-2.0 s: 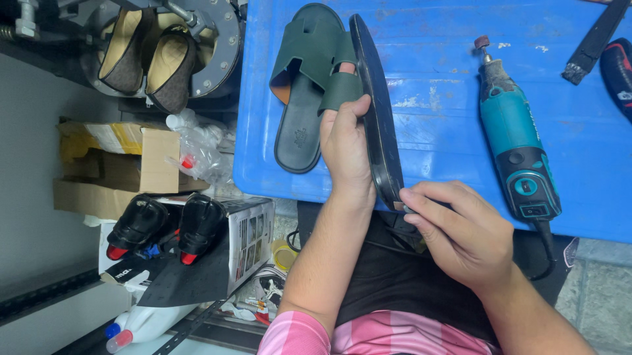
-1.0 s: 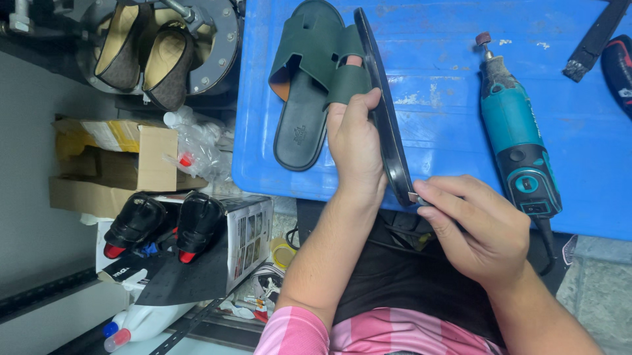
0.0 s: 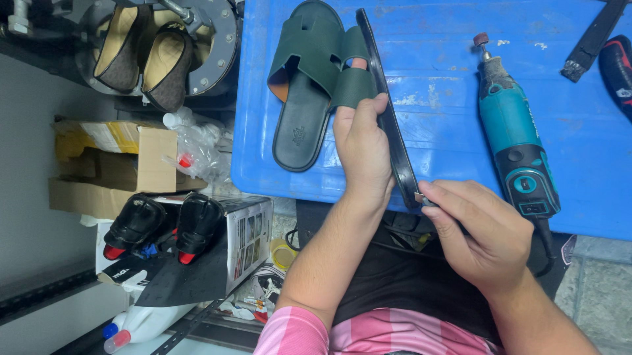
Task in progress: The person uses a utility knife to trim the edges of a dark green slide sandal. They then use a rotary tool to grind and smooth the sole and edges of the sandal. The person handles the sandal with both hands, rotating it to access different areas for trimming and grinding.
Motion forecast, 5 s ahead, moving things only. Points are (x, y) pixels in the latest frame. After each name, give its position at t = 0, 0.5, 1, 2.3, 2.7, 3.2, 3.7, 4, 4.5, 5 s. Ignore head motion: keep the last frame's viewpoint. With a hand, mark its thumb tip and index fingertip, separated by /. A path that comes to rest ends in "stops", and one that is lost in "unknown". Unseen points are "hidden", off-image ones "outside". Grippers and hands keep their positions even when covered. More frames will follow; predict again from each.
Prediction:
dark green slide sandal: (382, 101) (382, 98) (383, 97) (386, 101) (386, 106) (382, 116) stops
slim gray and red utility knife: (428, 202) (428, 203) (430, 202) (432, 205) (429, 213) (414, 224) (411, 225) (412, 223) (416, 224) (404, 229)
left hand: (373, 97)/(364, 59) (381, 101)/(366, 61) (383, 102)/(368, 63) (383, 108)/(372, 69) (391, 121)/(376, 80) (385, 141)/(371, 100) (383, 142)/(371, 100) (385, 141)/(372, 100) (380, 141)/(368, 103) (372, 140)/(361, 100)
right hand: (426, 201)/(428, 183) (428, 203)/(428, 184) (429, 203)/(429, 184) (433, 208)/(432, 187) (429, 212)/(429, 197) (412, 224)/(412, 208) (411, 225)/(410, 209) (410, 223)/(410, 207) (414, 226)/(414, 207) (404, 230)/(404, 212)

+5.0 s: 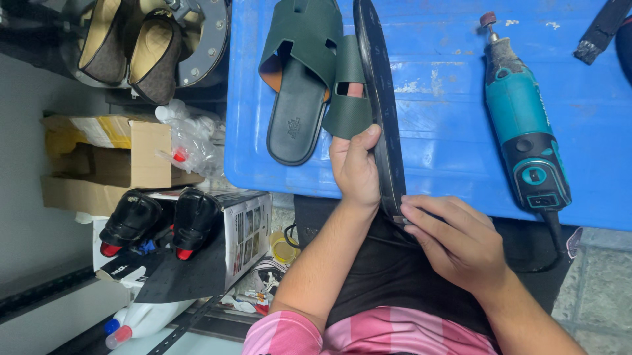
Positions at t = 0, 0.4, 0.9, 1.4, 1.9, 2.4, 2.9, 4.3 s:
slim gray and red utility knife: (407, 223) (410, 220) (410, 217) (411, 215) (412, 215) stops
left hand: (372, 129)/(360, 86) (373, 128)/(360, 83) (379, 126)/(365, 84) (380, 127)/(366, 84) (382, 129)/(367, 86) (385, 128)/(368, 86) (386, 129)/(370, 86) (390, 130)/(372, 88)
right hand: (406, 223)/(406, 206) (409, 220)/(411, 204) (410, 216)/(412, 202) (411, 216)/(413, 201) (412, 214)/(413, 200) (413, 214)/(414, 199) (413, 214)/(414, 198) (415, 212)/(417, 194)

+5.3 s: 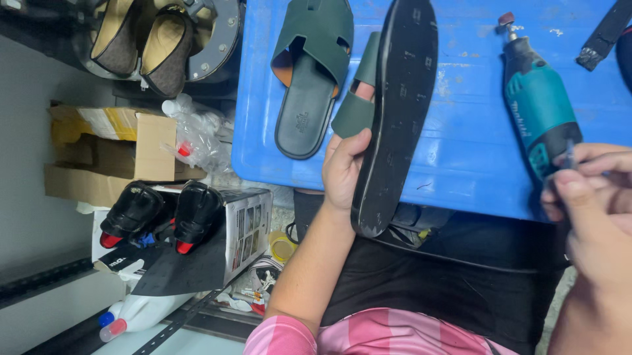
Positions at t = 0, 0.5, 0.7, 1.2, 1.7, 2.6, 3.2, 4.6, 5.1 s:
dark green slide sandal: (395, 113) (416, 149) (422, 155) (425, 112) (434, 72) (441, 146) (507, 100) (461, 111) (476, 117)
slim gray and red utility knife: (570, 163) (584, 146) (590, 139) (605, 122) outside stops
left hand: (368, 134)/(372, 85) (376, 170)/(396, 133) (375, 168)/(403, 133) (390, 130)/(407, 94) (391, 123)/(417, 92) (391, 191)/(407, 165) (419, 88)/(433, 67) (373, 57)/(392, 95) (423, 90)/(405, 109)

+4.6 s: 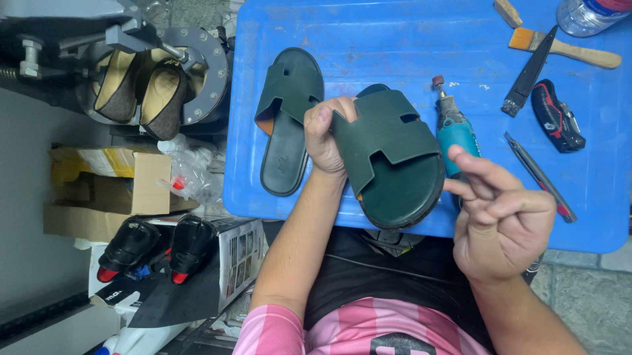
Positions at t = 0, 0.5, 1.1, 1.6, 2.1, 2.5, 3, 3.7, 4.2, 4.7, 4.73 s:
dark green slide sandal: (391, 153) (401, 158) (412, 131) (397, 132) (365, 132) (354, 137) (354, 137) (363, 121) (350, 203) (354, 119) (357, 117)
teal rotary tool: (458, 144) (458, 144) (458, 144) (458, 144) (455, 153) (487, 141) (456, 144) (464, 144) (479, 143) (457, 154) (457, 150)
left hand: (324, 110)/(344, 136) (365, 135)/(355, 148) (396, 163)/(375, 113) (384, 144)/(371, 119) (380, 167)/(349, 123) (439, 225)/(418, 184) (443, 223)/(418, 192) (387, 164)/(364, 131) (350, 141)/(356, 151) (304, 138)/(343, 112) (325, 144)/(346, 110)
right hand: (481, 206)/(497, 203) (458, 187)/(413, 152) (377, 247)/(431, 141) (366, 233)/(405, 145) (436, 175)/(476, 124) (495, 136)/(465, 124) (484, 119)/(441, 121) (488, 130)/(444, 124) (484, 176)/(447, 136) (460, 167)/(428, 142) (460, 165)/(429, 140)

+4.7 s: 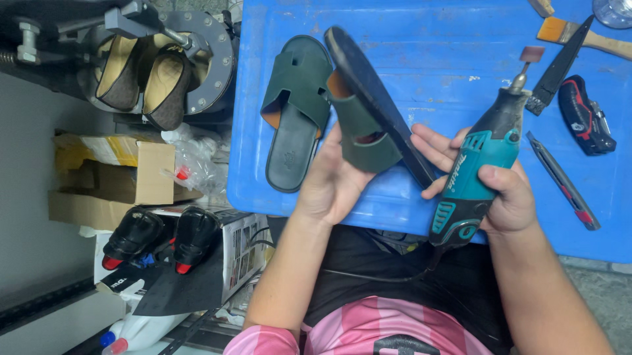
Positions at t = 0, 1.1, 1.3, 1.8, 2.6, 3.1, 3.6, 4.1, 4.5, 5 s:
dark green slide sandal: (375, 116) (376, 244) (388, 269) (376, 275) (372, 266) (375, 269) stops
teal rotary tool: (485, 158) (547, 289) (517, 298) (499, 305) (485, 289) (482, 288) (480, 295) (483, 288) (478, 295) (492, 292)
left hand: (340, 143)/(363, 107) (366, 261)/(368, 219) (370, 287)/(356, 235) (356, 272)/(364, 240) (350, 264)/(360, 230) (353, 268)/(363, 234) stops
right hand: (484, 171)/(450, 142) (518, 305)/(527, 260) (487, 305)/(505, 264) (470, 305)/(488, 262) (458, 299)/(470, 248) (456, 299)/(470, 249) (454, 304)/(470, 254) (456, 298)/(470, 249) (450, 301)/(469, 254) (465, 301)/(481, 251)

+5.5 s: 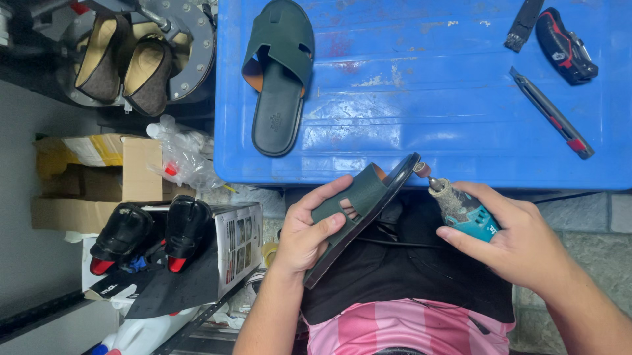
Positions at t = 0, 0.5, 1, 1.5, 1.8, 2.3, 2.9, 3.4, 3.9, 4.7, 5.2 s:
teal rotary tool: (467, 214) (464, 219) (461, 223) (473, 215) (469, 216) (466, 221) (457, 231) (460, 223) (468, 214) (457, 219) (445, 233)
right hand: (442, 232)/(457, 187) (443, 238)/(454, 189) (440, 243)/(451, 192) (448, 234)/(463, 186) (444, 236)/(459, 187) (441, 239)/(457, 190) (438, 250)/(441, 203) (439, 243)/(450, 190) (447, 236)/(460, 183) (436, 238)/(448, 187) (426, 252)/(430, 202)

